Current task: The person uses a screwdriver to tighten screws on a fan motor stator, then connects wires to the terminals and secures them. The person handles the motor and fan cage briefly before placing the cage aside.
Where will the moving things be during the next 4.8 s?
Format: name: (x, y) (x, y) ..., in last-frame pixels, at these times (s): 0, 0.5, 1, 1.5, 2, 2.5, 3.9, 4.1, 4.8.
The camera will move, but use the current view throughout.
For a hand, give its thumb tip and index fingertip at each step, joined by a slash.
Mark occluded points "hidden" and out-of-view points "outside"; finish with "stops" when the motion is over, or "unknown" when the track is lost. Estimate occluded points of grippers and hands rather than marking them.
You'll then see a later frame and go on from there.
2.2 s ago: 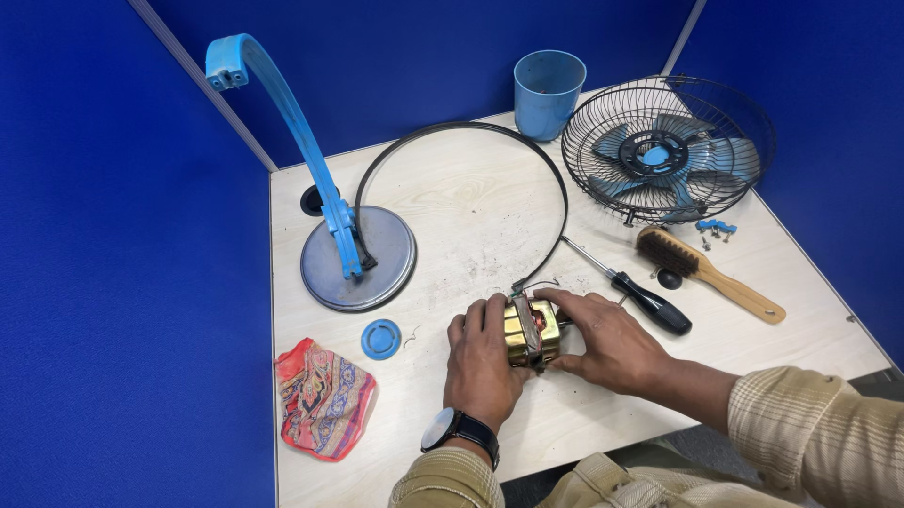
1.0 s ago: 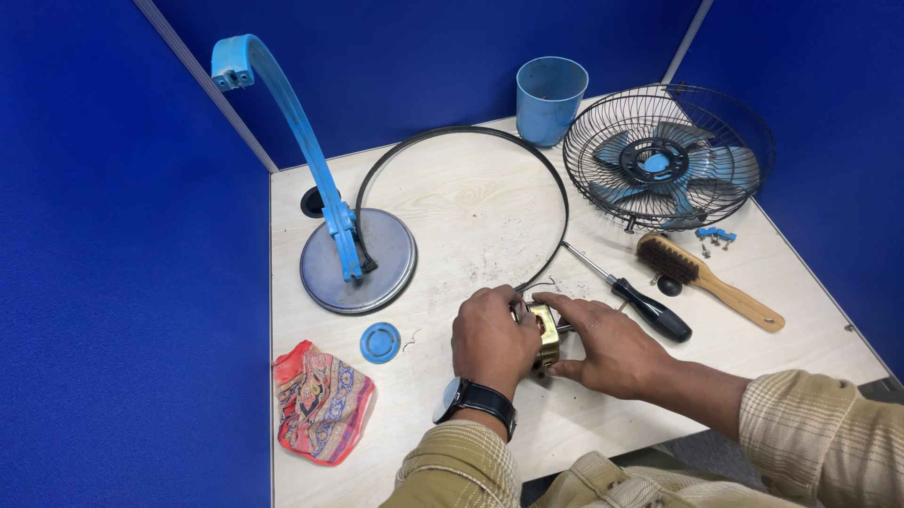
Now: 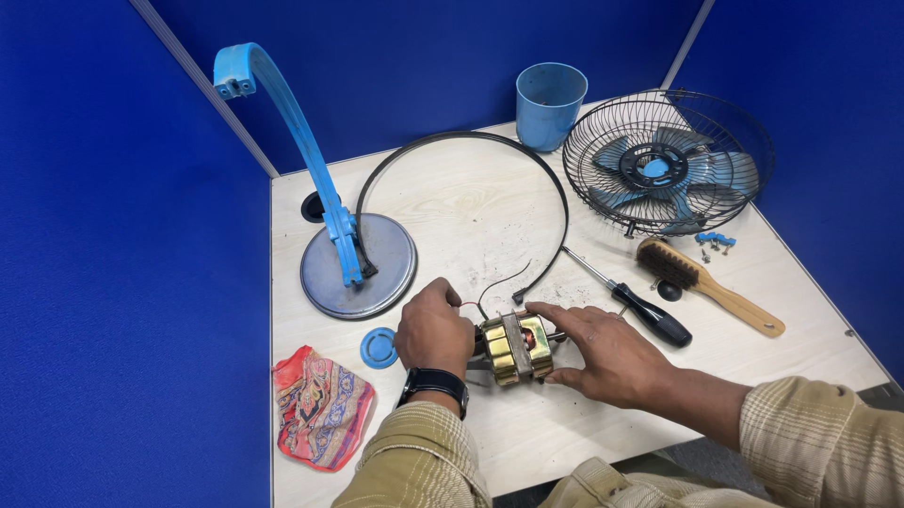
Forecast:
brass-coloured fan motor: (516, 349) (520, 343) (519, 345) (523, 345) (522, 348) (518, 348) (544, 348) stops
left hand: (452, 318)/(454, 307) (448, 350)/(441, 342) (466, 308)/(453, 269) (488, 311)/(472, 299) (465, 325)/(456, 312) (473, 312)/(458, 291) (553, 285)/(549, 283) (544, 274)/(539, 285) (542, 269)/(537, 292)
right hand: (546, 387)/(525, 300) (547, 383)/(526, 296) (550, 379)/(527, 293) (633, 337)/(633, 315) (663, 319)/(675, 286) (657, 296)/(653, 285) (565, 264)/(559, 287) (560, 276)/(555, 290) (563, 276)/(560, 294)

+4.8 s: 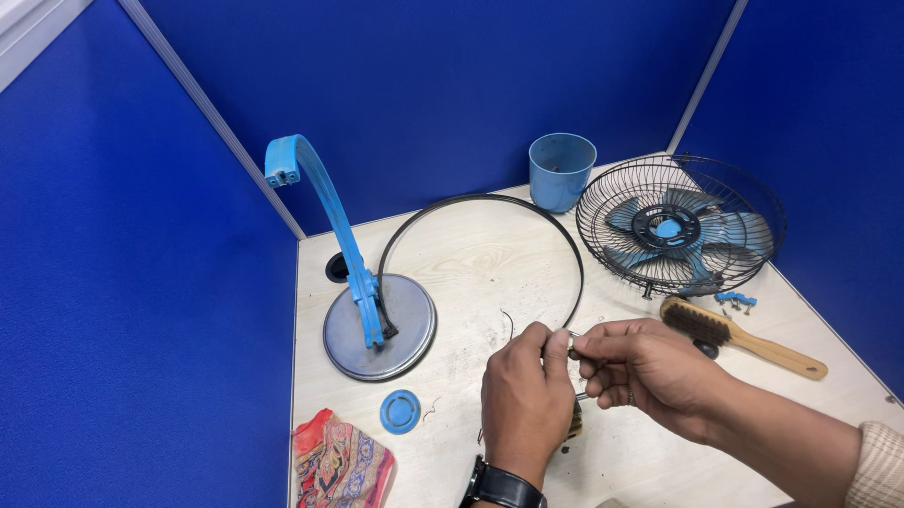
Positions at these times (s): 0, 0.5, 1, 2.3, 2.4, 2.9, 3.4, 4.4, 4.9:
brass-coloured fan motor: (575, 421) (575, 421) (575, 421) (575, 421) (575, 421) (575, 421) (575, 421) (545, 426) (545, 422)
small metal screw: (572, 337) (571, 338) (576, 337) (573, 334) (576, 337) (573, 334) (575, 337) (563, 380) (563, 385)
left hand: (561, 334)/(557, 357) (576, 341)/(565, 343) (576, 341)/(569, 353) (575, 338)/(565, 354) (577, 343)/(568, 353) (571, 334)/(566, 360) (534, 339)/(526, 364) (518, 397)/(509, 398) (523, 399)/(518, 395)
right hand: (582, 341)/(580, 358) (587, 336)/(580, 351) (591, 335)/(584, 352) (590, 339)/(581, 356) (589, 336)/(585, 353) (587, 341)/(583, 357) (590, 352)/(584, 354) (573, 382)/(569, 382) (577, 389)/(570, 390)

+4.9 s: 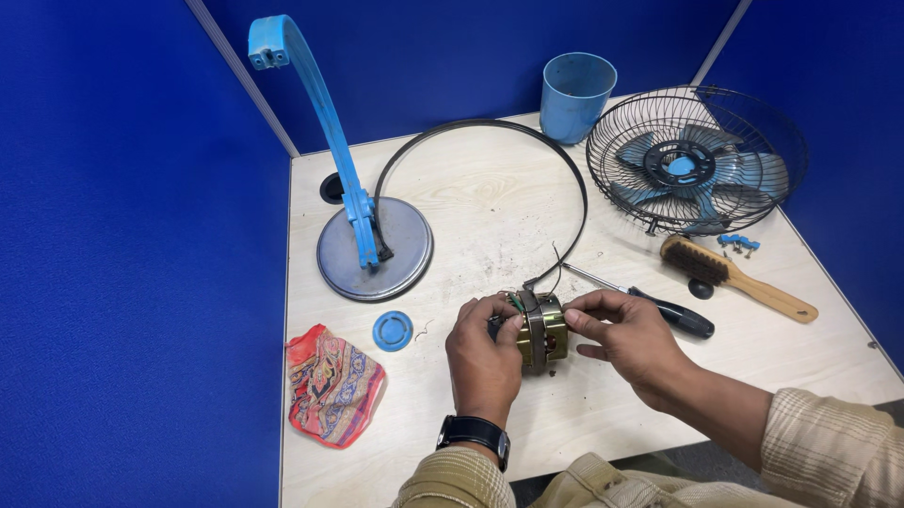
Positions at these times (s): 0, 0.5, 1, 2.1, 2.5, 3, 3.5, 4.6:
brass-coloured fan motor: (537, 330) (538, 326) (541, 328) (541, 329) (528, 324) (541, 327) (547, 315) (547, 321)
small metal screw: (557, 310) (551, 303) (543, 304) (543, 310) (537, 302) stops
left hand: (516, 320)/(511, 316) (517, 316)/(512, 315) (516, 305)/(509, 309) (524, 308)/(513, 309) (477, 309)/(475, 312) (521, 304)/(519, 302) (533, 308)/(524, 308) (534, 309)/(532, 305)
right hand: (570, 315)/(563, 316) (562, 313)/(560, 303) (553, 311)/(557, 309) (551, 317)/(553, 321) (550, 305)/(554, 302) stops

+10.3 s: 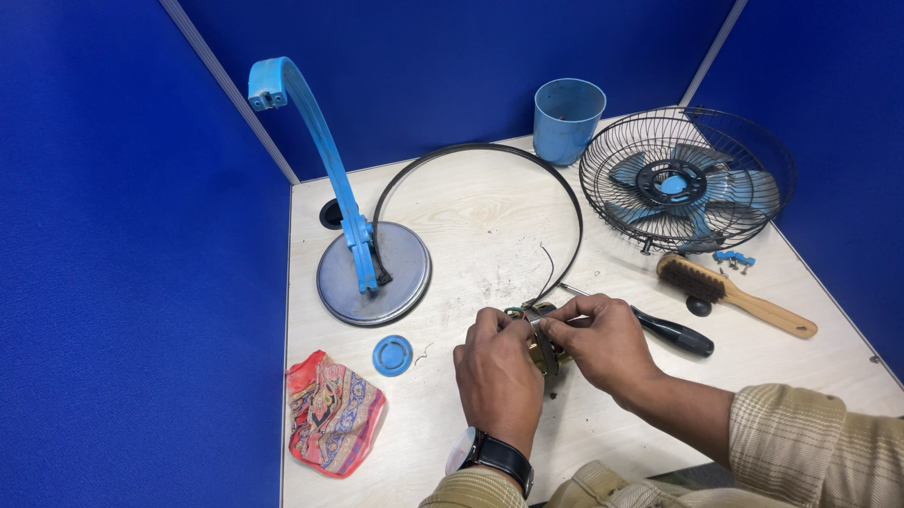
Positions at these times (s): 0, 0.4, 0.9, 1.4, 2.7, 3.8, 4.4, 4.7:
left hand: (523, 346)/(527, 332) (523, 346)/(522, 328) (533, 349)/(515, 323) (537, 337)/(516, 311) (534, 340)/(516, 317) stops
right hand: (547, 323)/(548, 327) (545, 324)/(547, 327) (545, 324)/(545, 329) (653, 342)/(668, 307) (684, 328)/(675, 316) (701, 317)/(695, 349) (687, 332)/(675, 311) (683, 341)/(672, 325)

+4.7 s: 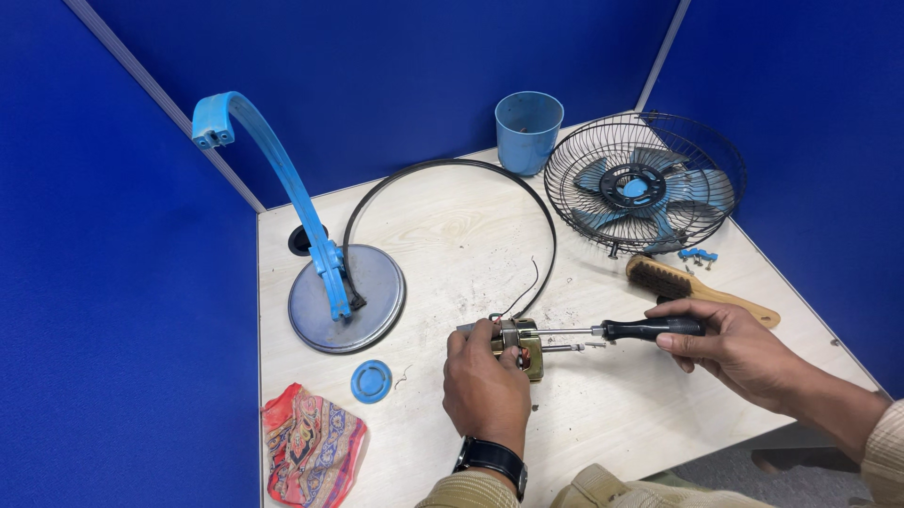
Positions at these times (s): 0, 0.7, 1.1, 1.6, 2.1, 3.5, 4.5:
black-handled screwdriver: (617, 330) (615, 327) (610, 319) (614, 315) (611, 309) (608, 329) (614, 322)
right hand: (657, 339)/(646, 324) (658, 326)/(642, 317) (665, 304)/(659, 311) (659, 283)/(667, 316) (652, 274)/(665, 308) (652, 314)/(642, 317) (639, 314)/(636, 320)

